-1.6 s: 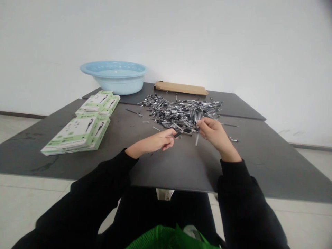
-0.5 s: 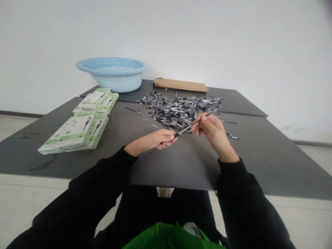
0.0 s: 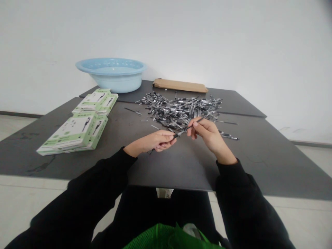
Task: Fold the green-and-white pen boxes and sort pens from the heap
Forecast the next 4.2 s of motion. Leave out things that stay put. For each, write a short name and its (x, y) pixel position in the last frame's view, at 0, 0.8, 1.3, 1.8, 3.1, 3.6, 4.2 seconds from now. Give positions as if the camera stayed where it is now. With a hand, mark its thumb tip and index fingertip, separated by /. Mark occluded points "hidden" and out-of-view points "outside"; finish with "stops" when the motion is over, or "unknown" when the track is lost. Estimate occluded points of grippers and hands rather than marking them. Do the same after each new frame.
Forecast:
thin pen ink refill: (189, 127) (179, 127) hidden hidden hidden hidden hidden
left hand: (177, 139)/(173, 144) (174, 134)/(170, 140) (173, 131)/(170, 137) (173, 132)/(170, 139) (174, 136)/(171, 141) (174, 134)/(173, 141) (175, 130)/(174, 139)
right hand: (193, 123)/(190, 127) (186, 130)/(182, 127) (182, 136)/(181, 133) (181, 137)/(180, 137) (179, 128)/(179, 130) (177, 132)/(176, 131) (179, 129)/(176, 128)

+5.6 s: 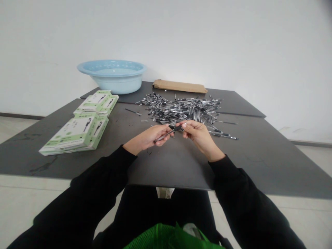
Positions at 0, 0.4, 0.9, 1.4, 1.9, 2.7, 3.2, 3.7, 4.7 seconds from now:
left hand: (172, 127)/(172, 136) (172, 130)/(170, 136) (174, 130)/(169, 137) (173, 133)/(170, 136) (173, 135)/(171, 138) (174, 132)/(173, 137) stops

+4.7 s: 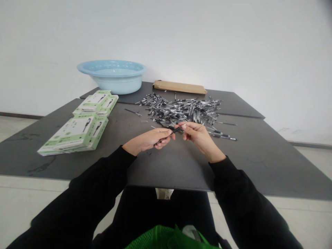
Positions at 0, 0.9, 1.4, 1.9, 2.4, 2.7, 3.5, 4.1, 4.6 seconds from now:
left hand: (174, 132)/(174, 140) (173, 133)/(174, 141) (173, 133)/(174, 140) (172, 130)/(174, 138) (173, 130)/(171, 138) (173, 130)/(169, 136) (170, 126)/(168, 133) (172, 130)/(166, 135) (173, 131)/(171, 138)

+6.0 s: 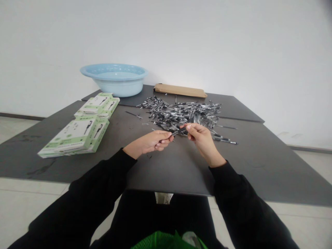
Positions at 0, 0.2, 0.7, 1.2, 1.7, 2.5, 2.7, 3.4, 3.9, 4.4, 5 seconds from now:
black and clear gel pen: (172, 135) (172, 134) (173, 135) (173, 134) (174, 133) (175, 134) (174, 134) (174, 136) (158, 126) (159, 129) (161, 130)
left hand: (173, 135)/(171, 142) (174, 135)/(172, 141) (174, 134)/(174, 141) (175, 134)/(173, 141) (174, 134)/(172, 141) (175, 134)/(174, 141) (173, 135)/(174, 138) (176, 137)/(173, 144) (164, 124)/(164, 130) (165, 126)/(164, 132) (167, 130)/(166, 136)
right hand: (186, 126)/(184, 127) (186, 126)/(184, 127) (186, 126)/(184, 128) (186, 125)/(184, 129) (187, 124)/(184, 128) (187, 125)/(186, 129) (186, 124)/(185, 129) (186, 125)/(185, 130) (181, 127)/(180, 126) (173, 134)/(172, 134) (173, 135)/(172, 135)

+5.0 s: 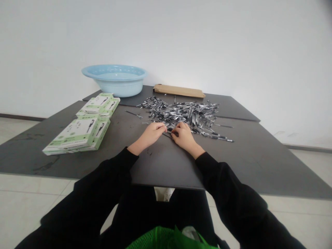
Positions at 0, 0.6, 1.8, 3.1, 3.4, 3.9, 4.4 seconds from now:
black and clear gel pen: (161, 129) (161, 127) (164, 129) (169, 130) (169, 130) (168, 130) (128, 119)
clear pen cap with black clip: hidden (179, 128) (183, 124) (180, 128) (180, 129) (179, 128) (133, 113)
left hand: (166, 128)/(166, 134) (166, 127)/(167, 132) (169, 131)/(173, 130) (170, 134)/(173, 130) (170, 134)/(173, 131) (170, 132)/(171, 135) (129, 121)/(129, 116)
right hand: (172, 134)/(171, 134) (178, 128)/(178, 128) (189, 123)/(186, 122) (184, 127)/(182, 126) (184, 128)/(182, 128) (183, 126)/(181, 125) (184, 128)/(182, 131)

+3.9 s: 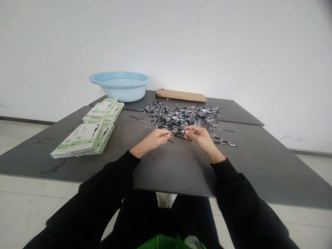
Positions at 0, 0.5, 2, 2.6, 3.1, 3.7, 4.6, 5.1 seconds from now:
black and clear gel pen: (170, 134) (131, 124) (123, 132) (123, 133) stops
clear pen cap with black clip: (181, 132) (136, 118) (124, 126) stops
left hand: (171, 136)/(173, 139) (132, 126)/(132, 120) (125, 133)/(121, 134) (127, 132)/(118, 130) (146, 125)/(143, 129) (163, 126)/(161, 133) stops
right hand: (184, 131)/(182, 129) (186, 133)/(184, 135) (186, 137)/(182, 138) (184, 140)/(180, 141) (193, 134)/(189, 133) (183, 130)/(183, 130) (177, 132)/(179, 134) (179, 129)/(181, 131)

